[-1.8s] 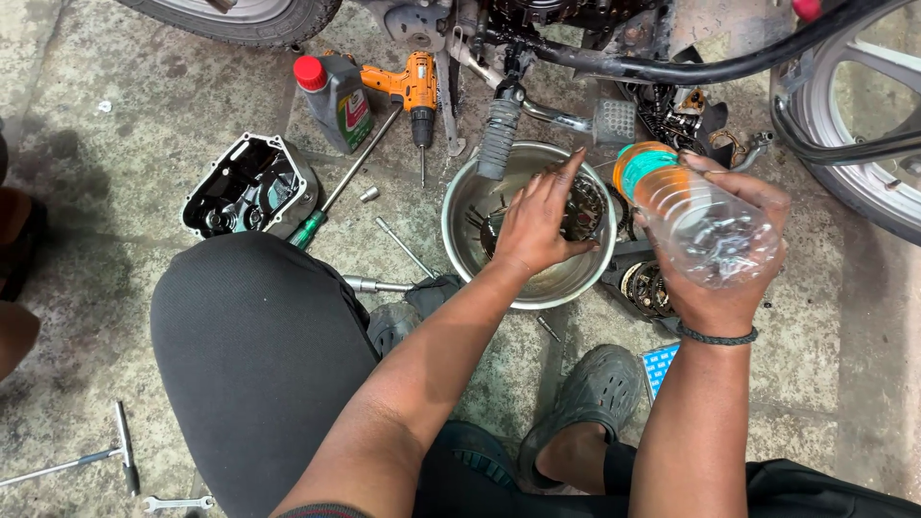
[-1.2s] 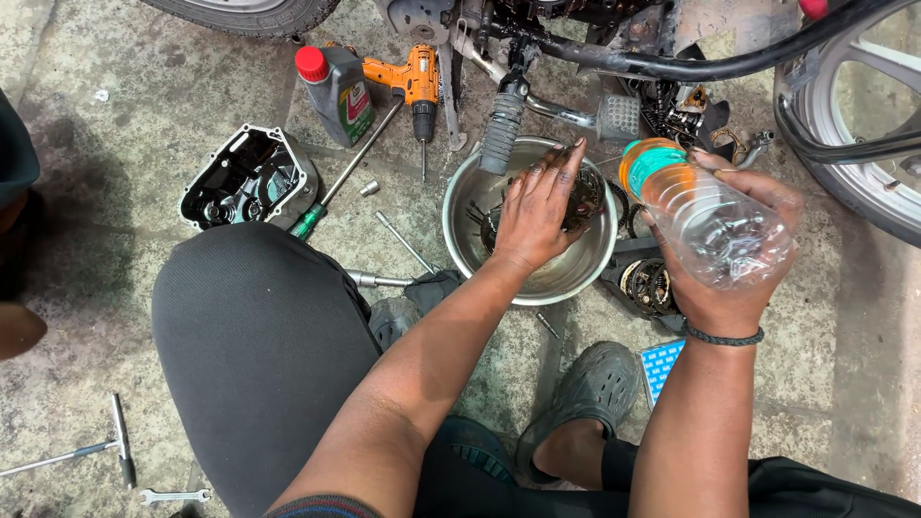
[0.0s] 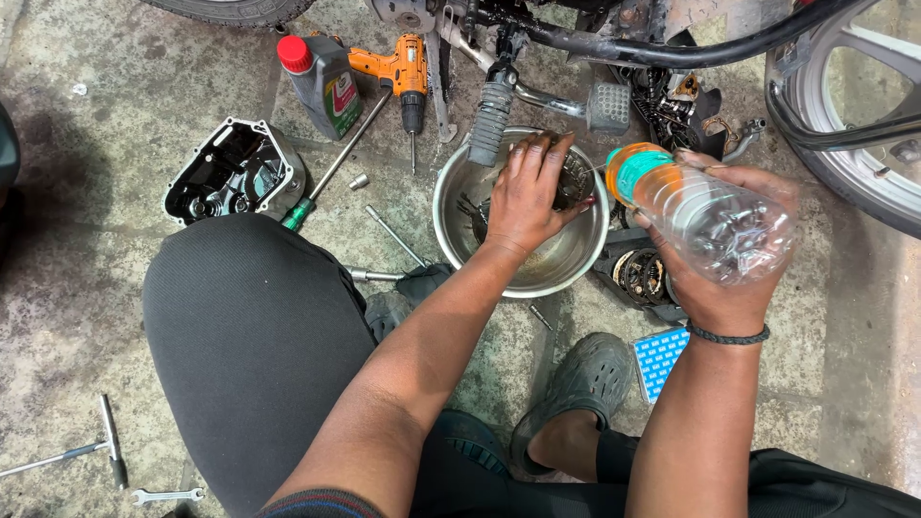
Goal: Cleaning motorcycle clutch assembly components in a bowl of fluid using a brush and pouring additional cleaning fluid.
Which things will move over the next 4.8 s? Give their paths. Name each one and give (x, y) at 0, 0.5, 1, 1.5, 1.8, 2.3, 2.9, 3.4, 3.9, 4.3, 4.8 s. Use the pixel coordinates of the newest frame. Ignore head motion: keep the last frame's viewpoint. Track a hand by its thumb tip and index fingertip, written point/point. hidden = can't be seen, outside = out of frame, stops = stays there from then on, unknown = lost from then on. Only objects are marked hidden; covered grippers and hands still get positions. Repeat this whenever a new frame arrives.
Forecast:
clear plastic bottle with teal label: (698, 213) (686, 208) (702, 205) (706, 200) (688, 206) (674, 211) (691, 208) (682, 211) (676, 216) (674, 214) (658, 207)
round splined metal clutch hub: (566, 178) (562, 162) (544, 186) (553, 178) (540, 185) (540, 194) (548, 191) (546, 190) (548, 174) stops
left hand: (590, 210)/(567, 131) (597, 193)/(550, 117) (535, 142)/(540, 160) (517, 133)/(557, 154) (503, 147)/(552, 164) (518, 140)/(523, 167) (552, 172)/(543, 164) (558, 154)/(522, 163) (528, 133)/(535, 142) (515, 130)/(544, 140) (522, 130)/(542, 135)
right hand: (641, 219)/(729, 179) (631, 207)/(704, 181) (644, 213)/(735, 178) (645, 206)/(741, 175) (630, 216)/(722, 175) (618, 223)/(695, 179) (631, 213)/(716, 180) (636, 217)/(707, 179) (627, 223)/(695, 183) (623, 226)/(690, 182) (605, 215)/(686, 170)

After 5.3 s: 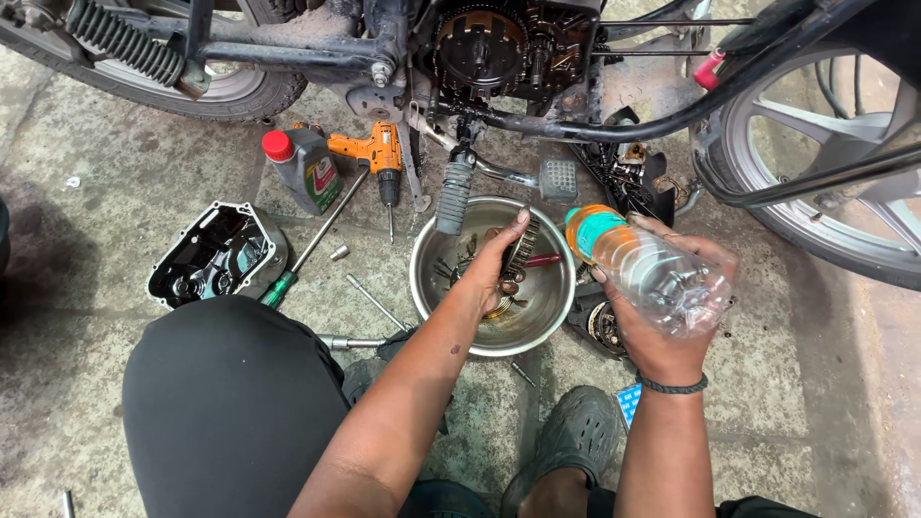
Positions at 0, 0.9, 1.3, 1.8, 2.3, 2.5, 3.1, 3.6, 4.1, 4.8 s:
clear plastic bottle with teal label: (648, 269) (655, 265) (639, 259) (620, 267) (616, 267) (630, 265) (697, 262) (687, 259) (687, 260) (684, 273)
round splined metal clutch hub: (520, 249) (530, 249) (529, 237) (531, 245) (532, 238) (532, 239) (540, 238) (542, 247) (543, 247) (543, 240)
left hand: (519, 211)/(523, 235) (510, 235)/(535, 224) (513, 215)/(545, 207) (521, 205)/(545, 215) (532, 201)/(556, 212) (536, 206)/(557, 214) (547, 237)/(568, 206) (557, 235)/(575, 216) (554, 241)/(581, 215) (553, 247)/(575, 209)
right hand: (601, 274)/(681, 243) (603, 262)/(683, 238) (584, 262)/(662, 238) (568, 273)/(639, 242) (564, 280)/(632, 242) (577, 275)/(649, 239) (639, 267)/(726, 246) (629, 260)/(714, 238) (629, 259)/(708, 240) (626, 277)/(710, 245)

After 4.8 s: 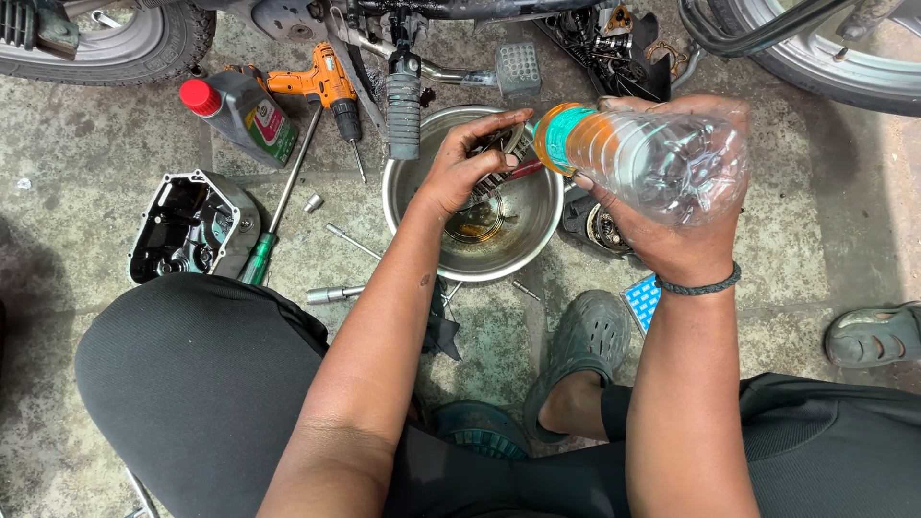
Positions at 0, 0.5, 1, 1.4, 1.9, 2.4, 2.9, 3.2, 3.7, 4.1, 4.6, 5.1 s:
clear plastic bottle with teal label: (642, 160) (630, 168) (620, 173) (608, 178) (601, 178) (600, 180) (623, 171) (638, 163) (648, 159) (650, 148) (650, 132) (655, 132)
round splined metal clutch hub: (497, 158) (492, 154) (492, 163) (491, 163) (488, 165) (483, 175) (488, 172) (494, 171) (505, 177) (510, 176) (523, 171) (530, 176)
left hand: (509, 164)/(527, 115) (503, 148)/(516, 109) (502, 124)/(506, 119) (495, 116)/(504, 126) (482, 108)/(488, 138) (488, 119)/(453, 144) (514, 132)/(474, 133) (527, 165)/(497, 126) (526, 210)/(528, 123) (520, 218)/(530, 117) (526, 216)/(532, 112) (533, 215)/(541, 110)
right hand: (577, 180)/(667, 119) (563, 188)/(650, 123) (556, 193)/(638, 127) (546, 199)/(625, 137) (537, 202)/(611, 145) (537, 199)/(608, 144) (554, 184)/(630, 134) (572, 176)/(653, 125) (582, 166)/(661, 122) (584, 160)/(668, 114) (596, 139)/(674, 95) (605, 141)/(681, 89)

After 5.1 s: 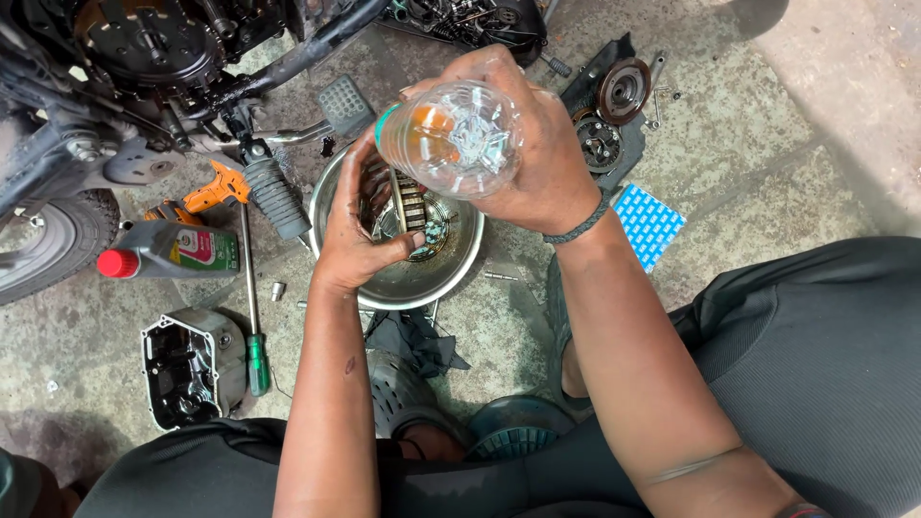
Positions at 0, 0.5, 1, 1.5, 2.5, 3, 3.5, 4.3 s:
clear plastic bottle with teal label: (449, 138) (462, 127) (448, 136) (427, 152) (422, 170) (418, 172) (417, 172) (407, 170)
round splined metal clutch hub: (399, 206) (388, 192) (376, 189) (366, 198) (355, 185) (353, 188) (353, 200) (366, 214)
left hand: (420, 243)/(377, 135) (410, 229)/(357, 114) (398, 223)/(339, 116) (383, 212)/(330, 126) (352, 193)/(326, 137) (340, 179)/(339, 148) (326, 165)/(344, 166) (326, 162)/(389, 178)
right hand: (409, 168)/(443, 87) (426, 166)/(467, 88) (409, 178)/(439, 81) (397, 196)/(422, 90) (409, 214)/(428, 102) (409, 206)/(418, 114) (409, 213)/(418, 131) (391, 207)/(406, 130)

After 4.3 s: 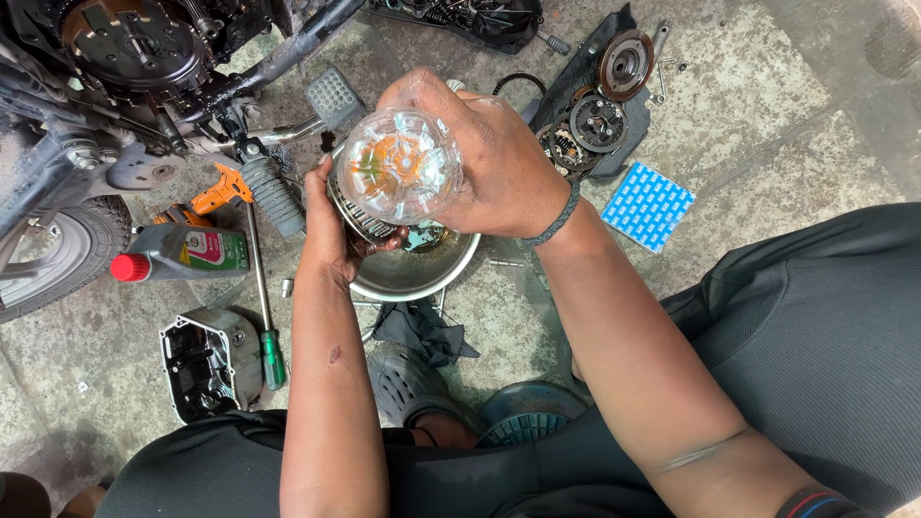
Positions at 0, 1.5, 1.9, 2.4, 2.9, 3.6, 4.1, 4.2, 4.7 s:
clear plastic bottle with teal label: (396, 165) (409, 146) (410, 153) (415, 160) (408, 177) (410, 137) (257, 204) (260, 221) (285, 185)
round splined metal clutch hub: (363, 210) (365, 218) (356, 214) (362, 220) (368, 218) (384, 202) (356, 180) (341, 179) (335, 175)
left hand: (320, 158)/(385, 172) (333, 172)/(378, 170) (318, 176)/(369, 167) (330, 174)/(384, 179) (336, 171)/(384, 173) (366, 187)/(359, 166) (332, 177)/(325, 146) (325, 178)/(316, 141) (313, 175)/(302, 140)
right hand: (381, 204)/(393, 124) (402, 187)/(422, 66) (402, 194)/(408, 111) (391, 206)/(407, 118) (393, 215)/(397, 132) (371, 174)/(399, 96) (261, 228)/(208, 148) (267, 242)/(210, 168) (272, 215)/(245, 131)

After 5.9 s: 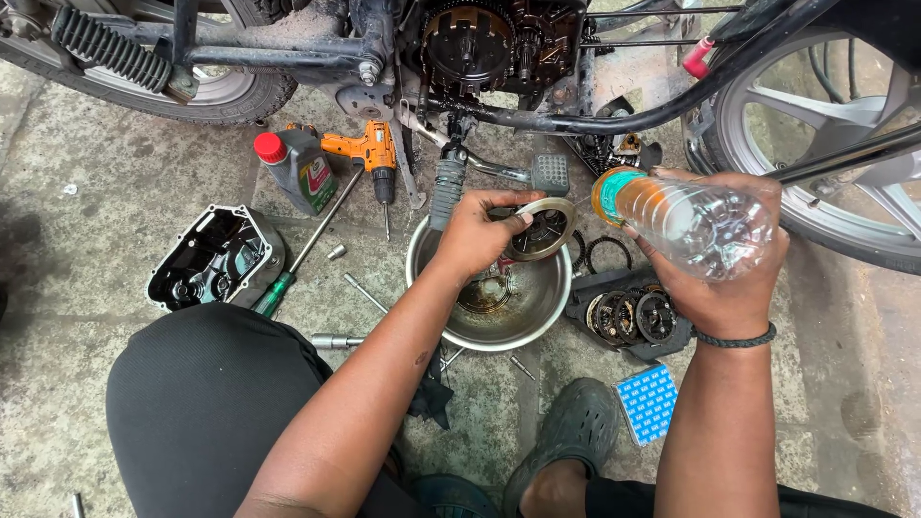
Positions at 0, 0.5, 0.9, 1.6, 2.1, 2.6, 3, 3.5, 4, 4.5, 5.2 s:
clear plastic bottle with teal label: (684, 222) (671, 225) (666, 229) (652, 231) (660, 231) (661, 236) (662, 238) (670, 234) (674, 231) (673, 232) (660, 238)
round splined metal clutch hub: (540, 229) (542, 218) (542, 207) (542, 198) (544, 198) (552, 211) (547, 216) (543, 228) (547, 233) (528, 245) (526, 235)
left hand: (531, 220)/(541, 198) (522, 214)/(530, 188) (514, 204)/(515, 180) (516, 197)/(508, 180) (522, 197)/(513, 178) (533, 208)/(529, 187) (532, 207)/(530, 190) (524, 200)/(523, 193) (520, 199)/(524, 205) (522, 202)/(527, 209) (523, 198)/(507, 191)
right hand: (632, 232)/(707, 187) (621, 236)/(686, 197) (622, 239)/(681, 200) (606, 247)/(674, 199) (611, 248)/(682, 197) (606, 250)/(679, 201) (607, 245)/(677, 202) (612, 242)/(692, 200) (613, 236)/(699, 199) (612, 235)/(694, 199) (610, 234)/(680, 202)

